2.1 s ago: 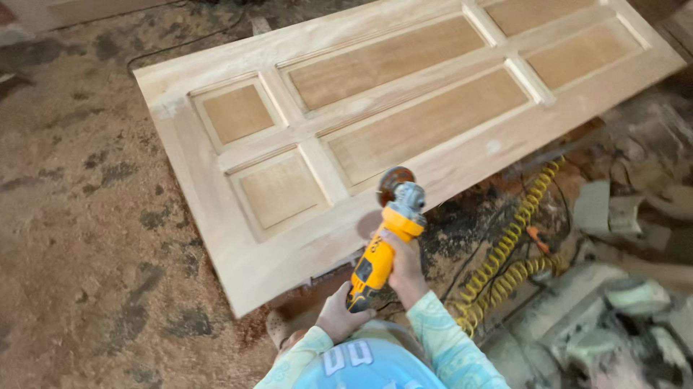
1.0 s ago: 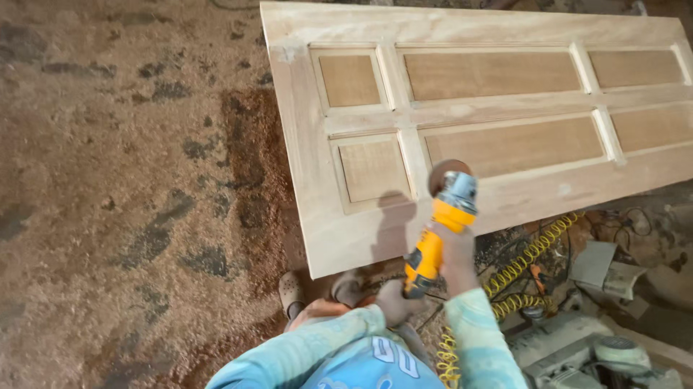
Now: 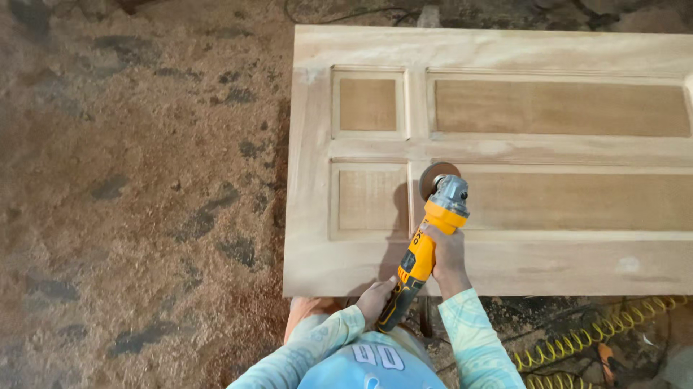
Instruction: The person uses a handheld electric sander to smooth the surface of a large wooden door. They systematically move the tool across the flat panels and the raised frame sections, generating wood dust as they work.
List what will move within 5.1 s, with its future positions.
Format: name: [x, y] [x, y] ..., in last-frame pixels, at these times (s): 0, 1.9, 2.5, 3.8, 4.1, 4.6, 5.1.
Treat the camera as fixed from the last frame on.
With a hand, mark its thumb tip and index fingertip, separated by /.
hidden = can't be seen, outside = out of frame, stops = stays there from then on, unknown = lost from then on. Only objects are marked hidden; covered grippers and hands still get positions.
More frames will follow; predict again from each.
yellow electric disc sander: [428, 240] [390, 263] [374, 226] [363, 216] [346, 212] [342, 213] [383, 219]
left hand: [394, 277]/[402, 292] [334, 258]/[317, 251] [362, 234]/[379, 244] [357, 226]/[364, 243] [341, 221]/[350, 239] [338, 222]/[350, 240] [379, 225]/[382, 247]
right hand: [424, 227]/[426, 219] [381, 258]/[387, 249] [356, 220]/[361, 213] [344, 211]/[349, 206] [327, 205]/[332, 201] [323, 208]/[328, 201] [366, 209]/[370, 205]

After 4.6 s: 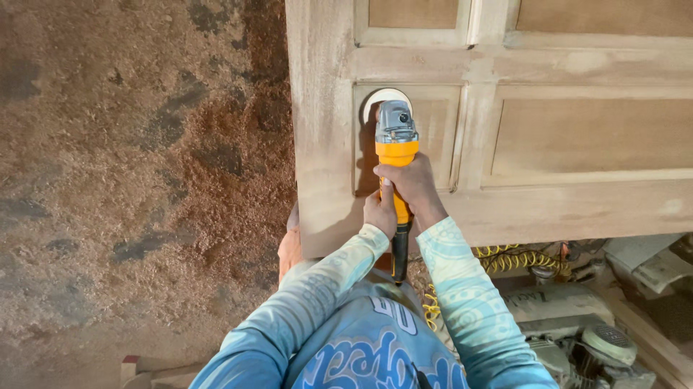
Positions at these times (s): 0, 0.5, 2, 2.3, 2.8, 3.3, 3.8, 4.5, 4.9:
yellow electric disc sander: [396, 171] [445, 178] [437, 179] [414, 168] [382, 162] [420, 166] [438, 174] [385, 165] [432, 166]
left hand: [388, 181]/[396, 197] [436, 183]/[430, 203] [427, 184]/[423, 199] [406, 177]/[406, 196] [374, 172]/[381, 190] [410, 175]/[412, 193] [429, 181]/[425, 199] [379, 176]/[389, 191] [422, 177]/[422, 194]
right hand: [379, 169]/[383, 159] [430, 170]/[434, 162] [420, 171]/[425, 164] [397, 163]/[402, 154] [363, 159]/[368, 150] [404, 164]/[408, 156] [422, 168]/[427, 162] [370, 163]/[374, 153] [413, 165]/[417, 156]

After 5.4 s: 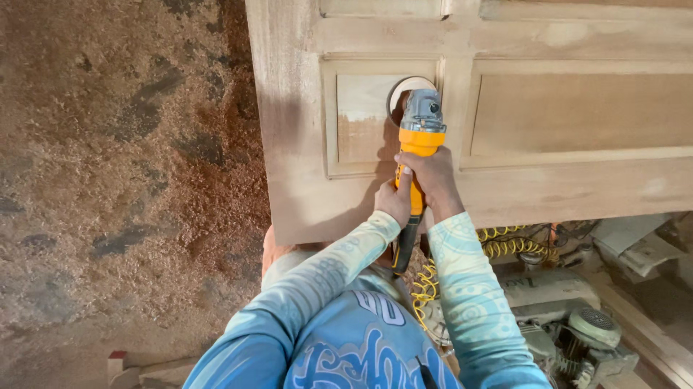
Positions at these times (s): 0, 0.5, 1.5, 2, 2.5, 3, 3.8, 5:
yellow electric disc sander: [417, 158] [384, 161] [380, 171] [368, 172] [373, 170] [364, 175] [373, 187] [397, 181]
left hand: [407, 170]/[405, 187] [376, 177]/[379, 193] [373, 186]/[376, 199] [361, 189]/[367, 200] [367, 188]/[373, 200] [356, 193]/[366, 203] [368, 198]/[375, 211] [384, 194]/[394, 204]
right hand: [397, 156]/[402, 148] [364, 162]/[370, 154] [359, 173]/[364, 163] [347, 175]/[352, 167] [353, 175]/[358, 167] [342, 179]/[347, 171] [357, 184]/[362, 176] [385, 178]/[389, 166]

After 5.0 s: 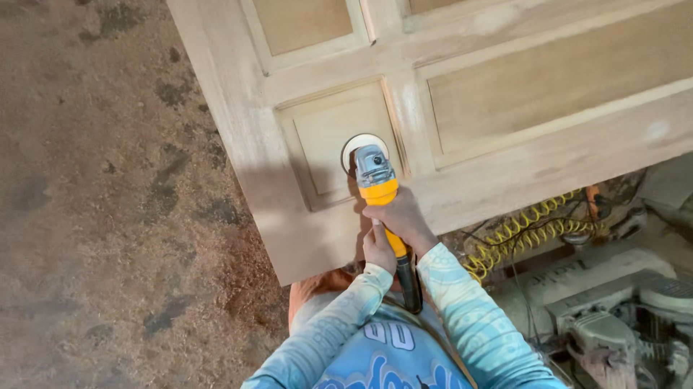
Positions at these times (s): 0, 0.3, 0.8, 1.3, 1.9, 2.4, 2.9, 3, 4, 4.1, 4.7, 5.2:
yellow electric disc sander: [382, 207] [382, 212] [382, 192] [386, 198] [391, 205] [371, 206] [346, 214] [347, 214] [374, 197] [371, 193] [358, 209] [367, 196]
left hand: [375, 222]/[389, 227] [376, 223]/[387, 230] [374, 204]/[386, 217] [379, 210]/[389, 222] [385, 218]/[391, 230] [365, 220]/[374, 231] [342, 229]/[351, 238] [341, 229]/[348, 238] [366, 209]/[375, 225] [363, 205]/[372, 222] [353, 221]/[365, 233] [361, 208]/[369, 222]
right hand: [366, 210]/[368, 197] [366, 213]/[368, 200] [365, 194]/[368, 186] [370, 201]/[372, 193] [371, 209]/[376, 200] [350, 212]/[354, 203] [326, 222]/[328, 212] [324, 221]/[328, 212] [354, 199]/[359, 191] [352, 195]/[356, 188] [341, 213]/[345, 204] [345, 199]/[349, 190]

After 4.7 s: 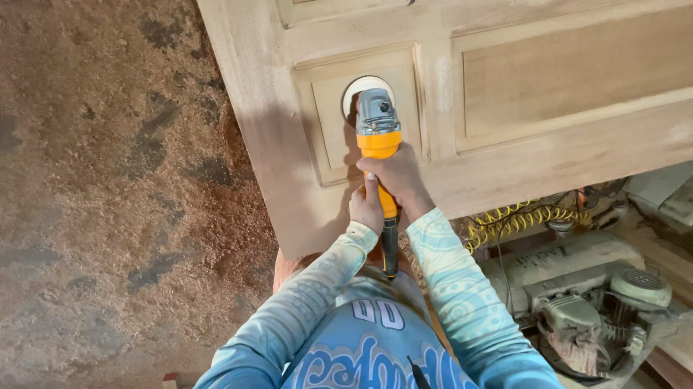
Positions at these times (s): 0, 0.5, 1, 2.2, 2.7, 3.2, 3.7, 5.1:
yellow electric disc sander: [380, 160] [391, 145] [365, 149] [376, 166] [409, 165] [411, 162] [368, 167] [325, 72]
left hand: [373, 173]/[382, 189] [383, 159]/[388, 177] [358, 165]/[370, 181] [369, 182]/[377, 193] [398, 181]/[400, 195] [402, 177]/[403, 192] [366, 182]/[376, 191] [326, 95]/[343, 117]
right hand: [363, 161]/[367, 152] [369, 146]/[374, 136] [343, 153]/[348, 144] [354, 170]/[358, 161] [387, 168]/[391, 159] [390, 163]/[394, 155] [351, 171]/[354, 162] [313, 38]/[315, 66]

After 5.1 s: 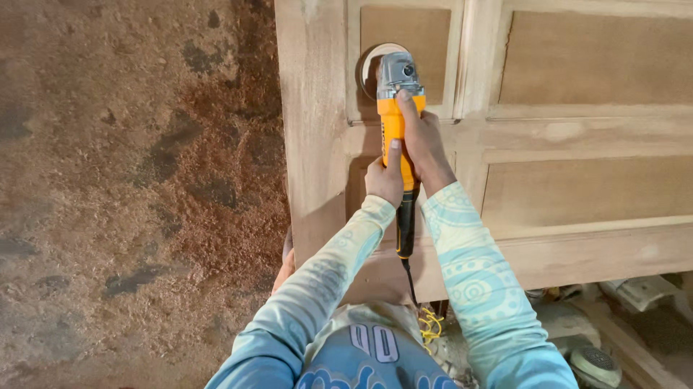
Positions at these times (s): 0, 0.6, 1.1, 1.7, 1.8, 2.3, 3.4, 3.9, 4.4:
yellow electric disc sander: [400, 124] [441, 113] [442, 105] [406, 100] [404, 103] [439, 110] [422, 100] [443, 106] [459, 109]
left hand: [396, 145]/[400, 164] [443, 130]/[436, 152] [439, 120]/[429, 146] [403, 116]/[404, 141] [402, 116]/[405, 141] [436, 125]/[433, 147] [414, 114]/[411, 140] [438, 117]/[429, 143] [455, 120]/[442, 146]
right hand: [405, 95]/[392, 117] [457, 76]/[436, 99] [459, 65]/[433, 86] [411, 58]/[396, 82] [408, 60]/[394, 83] [447, 71]/[428, 94] [428, 59]/[409, 82] [457, 63]/[434, 87] [475, 69]/[448, 94]

